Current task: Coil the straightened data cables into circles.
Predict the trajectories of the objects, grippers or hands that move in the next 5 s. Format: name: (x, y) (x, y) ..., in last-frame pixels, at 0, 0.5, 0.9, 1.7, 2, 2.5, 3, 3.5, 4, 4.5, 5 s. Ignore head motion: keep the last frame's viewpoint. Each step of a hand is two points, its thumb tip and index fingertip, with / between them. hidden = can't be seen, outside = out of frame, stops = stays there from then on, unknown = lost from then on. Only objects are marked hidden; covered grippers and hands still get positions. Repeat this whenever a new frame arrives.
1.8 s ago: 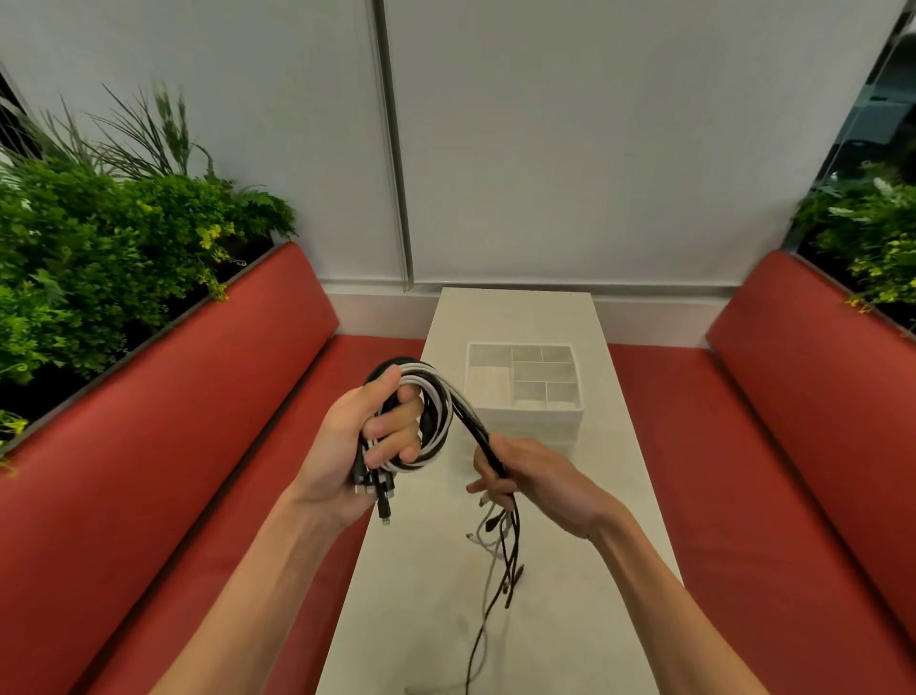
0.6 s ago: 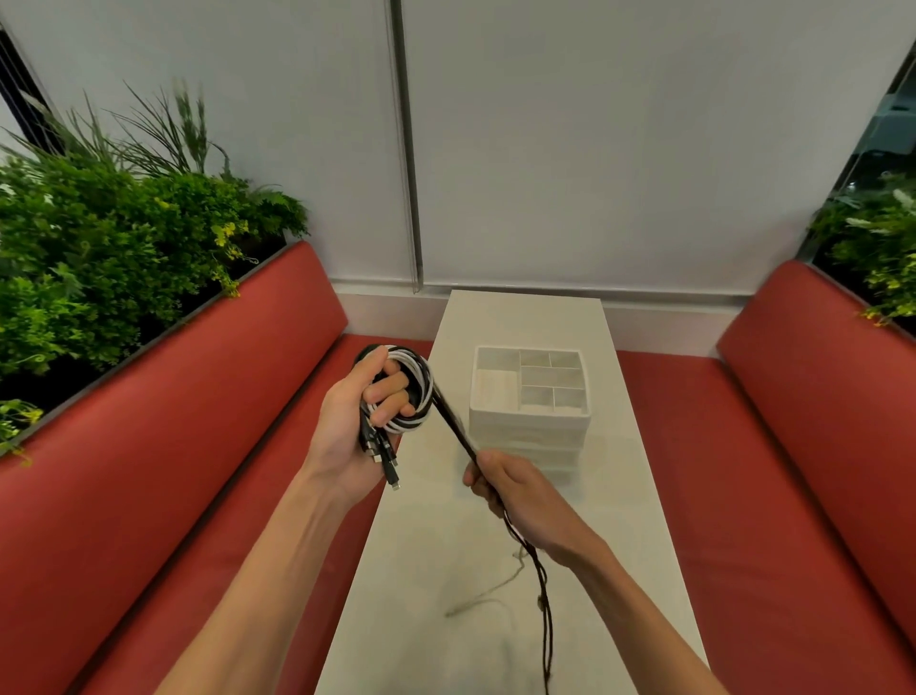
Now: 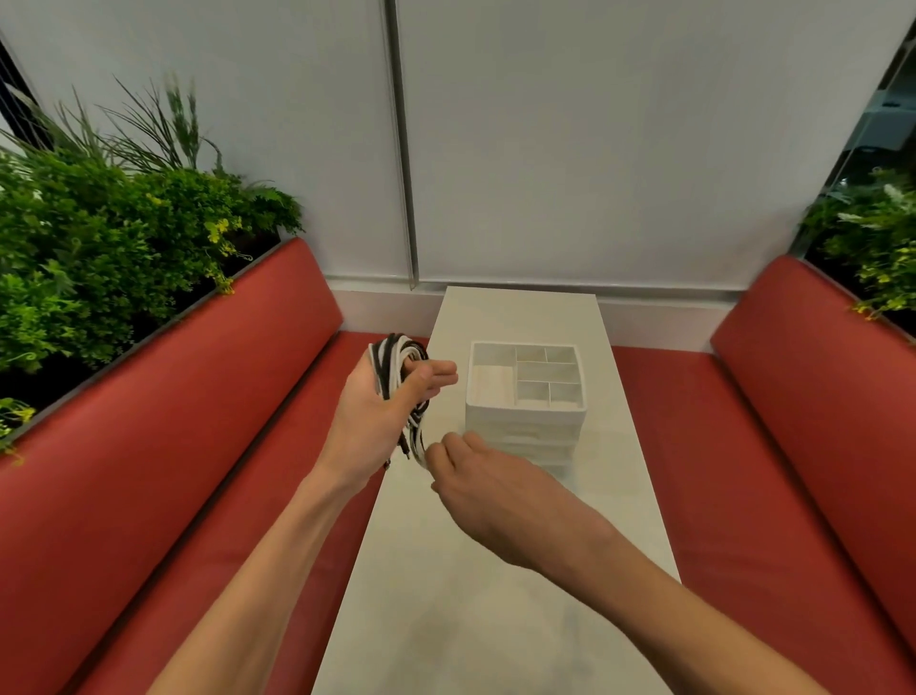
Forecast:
bundle of black and white data cables: (401, 381) (425, 439) (433, 463) (458, 491) (475, 492) (480, 509) (482, 495) (477, 490) (473, 461) (444, 427) (447, 411)
left hand: (427, 365)/(429, 365) (440, 372)/(446, 431) (401, 362)/(457, 471) (486, 476)/(463, 488) (491, 476)/(485, 466) (489, 472)/(486, 472) (503, 465)/(485, 452) (481, 424)/(473, 455) (469, 408)/(458, 437) (432, 380)/(424, 411) (416, 376)/(422, 401)
right hand: (446, 491)/(442, 471) (412, 460)/(422, 433) (423, 436)/(425, 417) (441, 433)/(476, 438) (452, 430)/(486, 431) (468, 434)/(467, 433) (486, 425)/(494, 433) (476, 420)/(481, 441) (514, 421)/(512, 494) (519, 446)/(524, 487) (488, 475)/(483, 456)

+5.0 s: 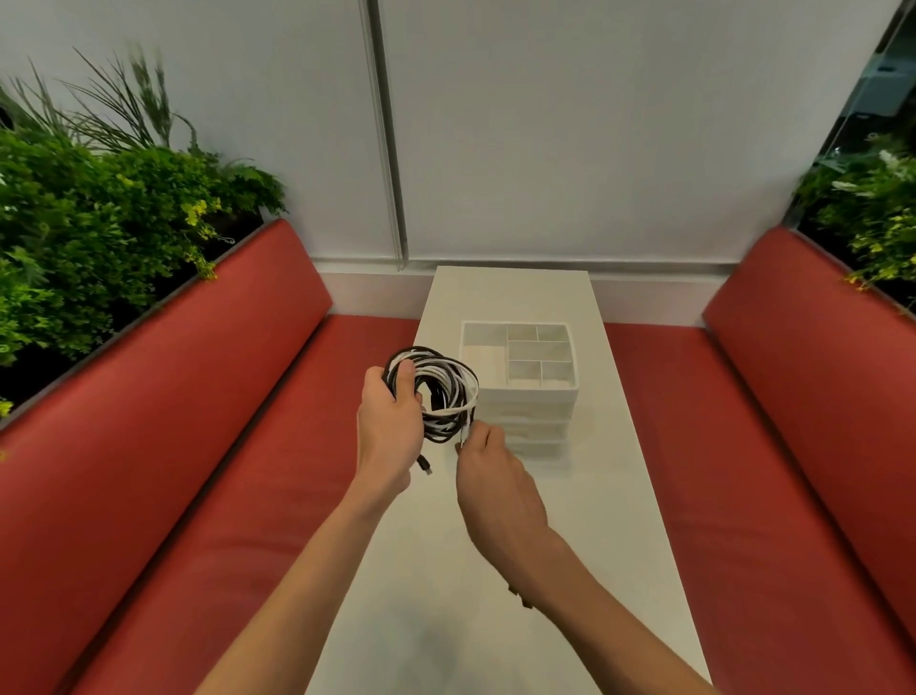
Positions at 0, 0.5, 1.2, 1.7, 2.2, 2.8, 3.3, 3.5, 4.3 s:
bundle of black and white data cables: (435, 394) (407, 374) (430, 393) (434, 429) (454, 465) (452, 447) (459, 455) (464, 457) (475, 459)
left hand: (402, 359)/(410, 384) (368, 354)/(377, 371) (422, 376)/(409, 379) (432, 386)/(447, 407) (468, 449)/(471, 420) (457, 401)/(456, 422) (463, 417)/(466, 407) (451, 413)/(464, 426) (464, 402)/(465, 400)
right hand: (479, 457)/(474, 438) (461, 459)/(437, 472) (445, 459)/(403, 442) (433, 404)/(430, 404) (447, 409)/(454, 401) (463, 405)/(461, 406) (477, 406)/(477, 426) (494, 399)/(477, 433) (495, 390)/(483, 416)

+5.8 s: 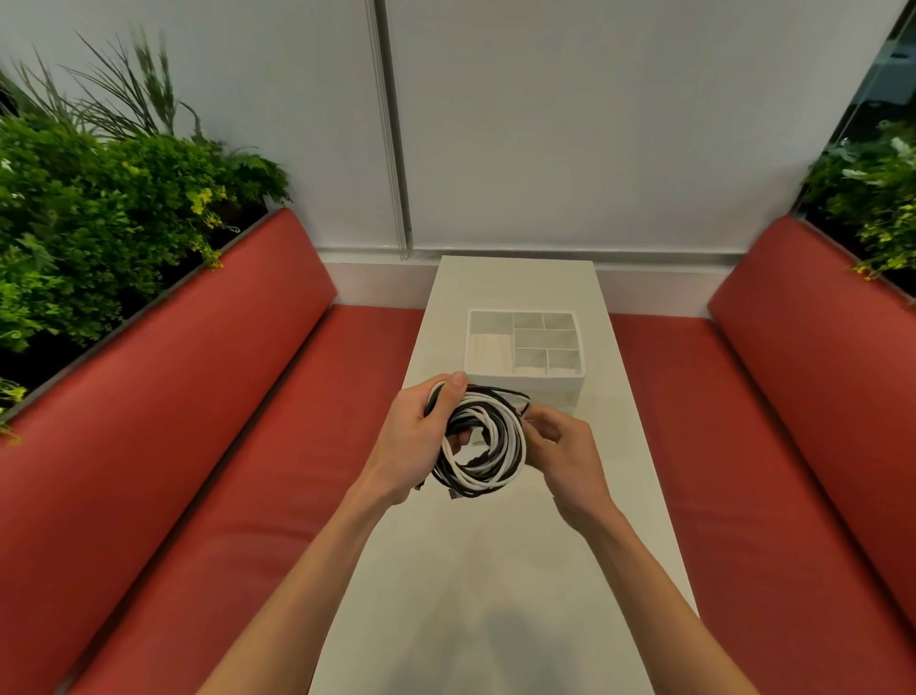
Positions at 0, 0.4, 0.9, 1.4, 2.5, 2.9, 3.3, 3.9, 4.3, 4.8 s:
bundle of black and white data cables: (478, 440) (484, 446) (476, 446) (476, 458) (485, 491) (495, 535) (504, 550) (504, 563) (501, 567) (500, 574)
left hand: (461, 372)/(467, 411) (469, 378)/(476, 415) (460, 382)/(476, 407) (460, 396)/(479, 412) (461, 445)/(476, 463) (481, 482)/(479, 522) (486, 511)/(500, 523) (477, 528)/(505, 549) (493, 559)/(484, 542) (488, 589)/(485, 564)
right hand: (512, 418)/(507, 424) (504, 431)/(488, 422) (497, 451)/(476, 431) (496, 456)/(475, 450) (484, 476)/(497, 471) (488, 509)/(501, 537) (487, 542)/(492, 531) (508, 530)/(508, 547) (513, 540)/(515, 562) (515, 547)/(510, 538)

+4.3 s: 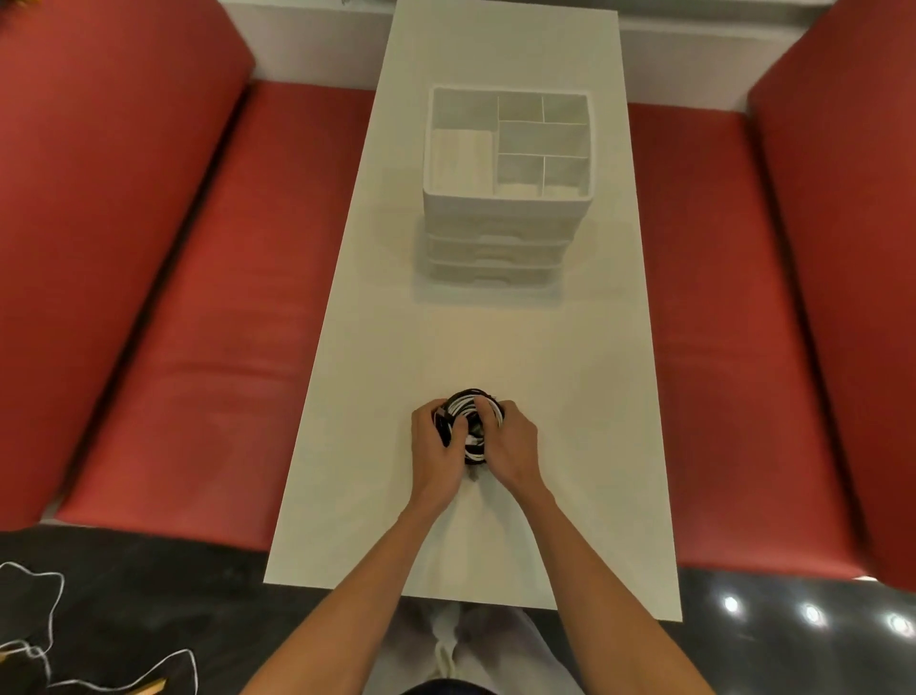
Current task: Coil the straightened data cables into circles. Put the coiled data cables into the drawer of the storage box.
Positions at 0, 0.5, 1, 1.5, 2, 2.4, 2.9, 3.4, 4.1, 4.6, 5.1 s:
bundle of black and white data cables: (469, 424) (468, 431) (468, 437) stops
left hand: (461, 419)/(451, 401) (454, 449)/(452, 423) (452, 465)/(449, 435) (442, 452)/(437, 428) (439, 459)/(430, 422) (451, 473)/(431, 427) (452, 479)/(430, 427) (456, 477)/(434, 425) (453, 475)/(432, 424) (416, 370)/(424, 350) (466, 217)/(482, 193)
right hand: (484, 398)/(485, 416) (486, 404)/(480, 394) (483, 450)/(500, 413) (483, 445)/(508, 410) (500, 439)/(502, 420) (503, 420)/(497, 428) (503, 455)/(501, 441) (501, 466)/(502, 436) (504, 442)/(494, 414) (505, 357)/(502, 343) (506, 243)/(500, 248)

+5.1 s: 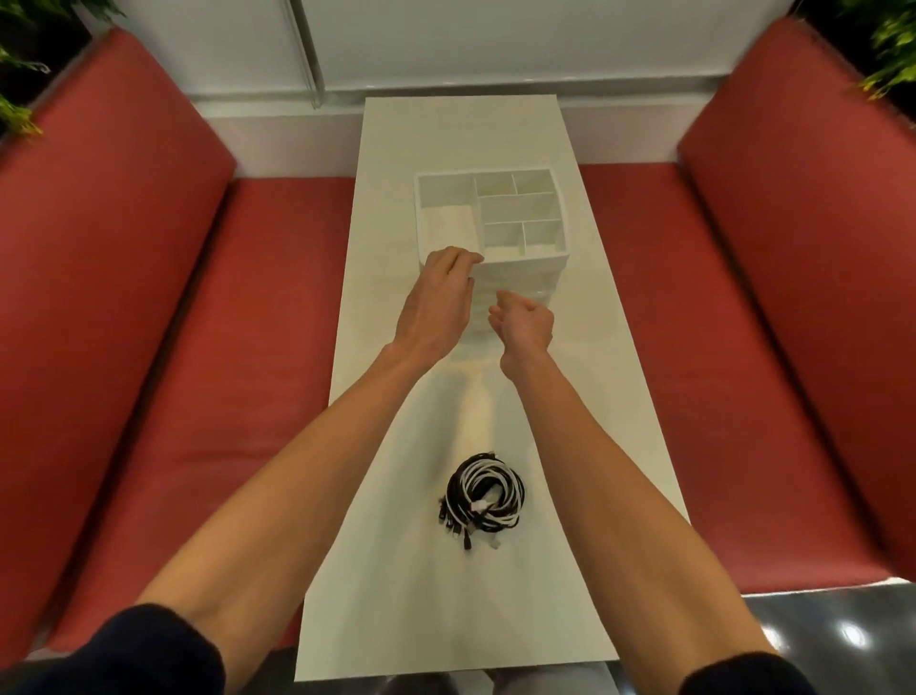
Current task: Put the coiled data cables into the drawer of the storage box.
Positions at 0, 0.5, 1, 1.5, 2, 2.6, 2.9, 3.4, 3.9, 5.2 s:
bundle of black and white data cables: (484, 494) (484, 494) (484, 494) (484, 494) (484, 494) (484, 494) (484, 489) (476, 507) (465, 442) (488, 300)
clear plastic drawer: (502, 284) (505, 281) (496, 295) (490, 317) stops
left hand: (463, 282)/(474, 260) (444, 273)/(468, 255) (443, 266)/(464, 258) (442, 263)/(461, 259) (443, 259)/(462, 256) (457, 429)/(467, 424) (465, 484)/(449, 484) (466, 494)/(454, 506) (468, 443)/(448, 437) (472, 292)/(476, 301)
right hand: (499, 300)/(495, 305) (483, 279)/(485, 282) (481, 304)/(480, 315) (482, 341)/(483, 350) (486, 346)/(485, 354) (504, 443)/(511, 443) (507, 490)/(511, 485) (506, 509)/(500, 511) (495, 435)/(492, 436) (499, 288)/(495, 290)

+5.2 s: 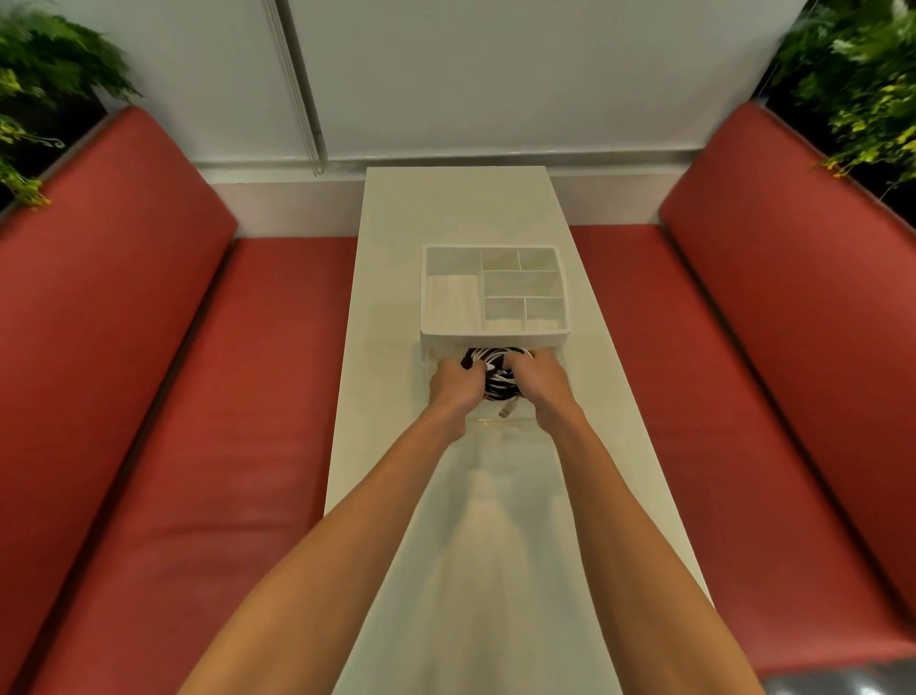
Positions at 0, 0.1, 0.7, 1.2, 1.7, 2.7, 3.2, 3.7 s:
bundle of black and white data cables: (497, 373) (496, 372) (498, 380) (499, 381) (495, 366) (485, 351) (485, 351) hidden
clear plastic drawer: (497, 394) (497, 394) (497, 394) (497, 394) (499, 376) (494, 370) (492, 358) (494, 348)
left hand: (480, 365)/(483, 373) (474, 363)/(474, 379) (480, 388)/(481, 378) (463, 354)/(465, 336) (444, 338)/(471, 330) (444, 391)/(402, 343) (451, 370)/(431, 349) (446, 355)/(427, 341)
right hand: (509, 362)/(503, 362) (504, 372)/(505, 370) (517, 380)/(517, 372) (501, 425)/(503, 394) (525, 417)/(504, 394) (542, 390)/(582, 333) (533, 366)/(556, 338) (536, 351)/(559, 337)

